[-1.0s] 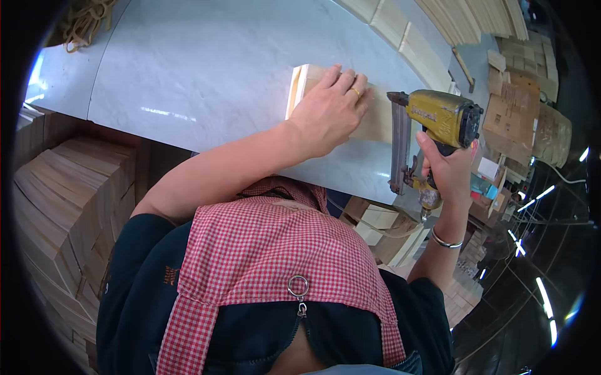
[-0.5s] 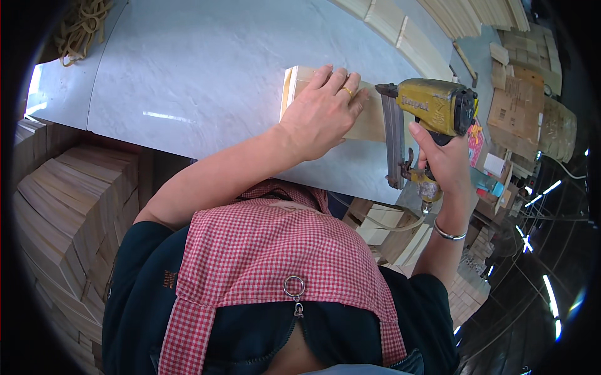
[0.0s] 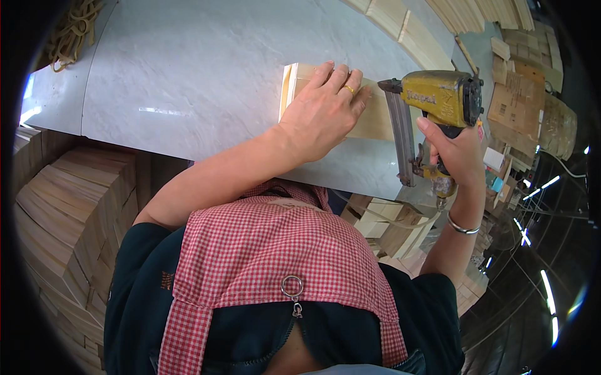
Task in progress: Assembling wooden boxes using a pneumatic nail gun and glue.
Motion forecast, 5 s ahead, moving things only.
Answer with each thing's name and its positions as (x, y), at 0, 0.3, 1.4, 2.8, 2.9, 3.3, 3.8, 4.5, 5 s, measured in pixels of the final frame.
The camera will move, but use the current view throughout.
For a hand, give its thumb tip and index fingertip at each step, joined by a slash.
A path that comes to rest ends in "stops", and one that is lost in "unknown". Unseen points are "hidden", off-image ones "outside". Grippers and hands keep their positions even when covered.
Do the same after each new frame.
yellow pneumatic nail gun: (436, 107) (440, 89) (431, 159) hidden hidden (429, 159) stops
assembled wooden box: (340, 103) (344, 101) (289, 31) (120, 339) (120, 340) hidden hidden hidden hidden
grooved foldable wooden strip: (383, 15) (383, 15) (383, 15) (383, 15) (383, 15) (383, 15) outside (351, 28) (391, 96)
left hand: (348, 107)/(360, 86) (346, 112)/(362, 87) (208, 71)/(269, 61) (136, 346)/(128, 343) (143, 359)/(134, 355) (96, 326)/(84, 324) unknown
right hand: (422, 122)/(430, 117) (427, 113)/(435, 112) (414, 144)/(424, 136) (188, 182)/(170, 164) (191, 186)/(170, 172) (335, 52)/(343, 31) (411, 67)/(416, 54) (416, 104)/(417, 102) (405, 141)/(410, 128)

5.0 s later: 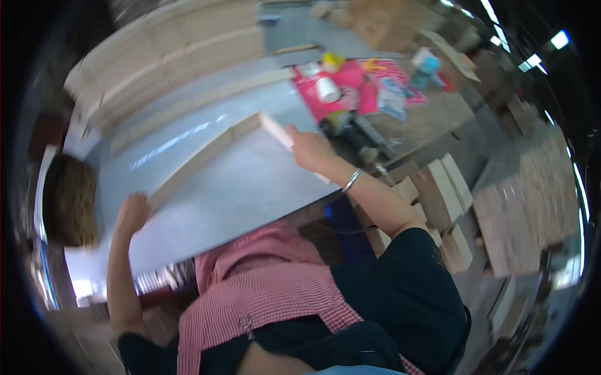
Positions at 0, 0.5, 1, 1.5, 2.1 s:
grooved foldable wooden strip: (224, 141) (189, 165) (194, 179) (187, 184) (178, 189)
left hand: (144, 206)/(143, 207) (163, 208)/(162, 188) (170, 199)/(165, 188) (180, 221)/(166, 197) (188, 231)/(166, 194)
right hand: (304, 144)/(298, 134) (236, 191)/(226, 185) (213, 207)/(212, 200) (214, 206)/(213, 200) (181, 229)/(190, 221)

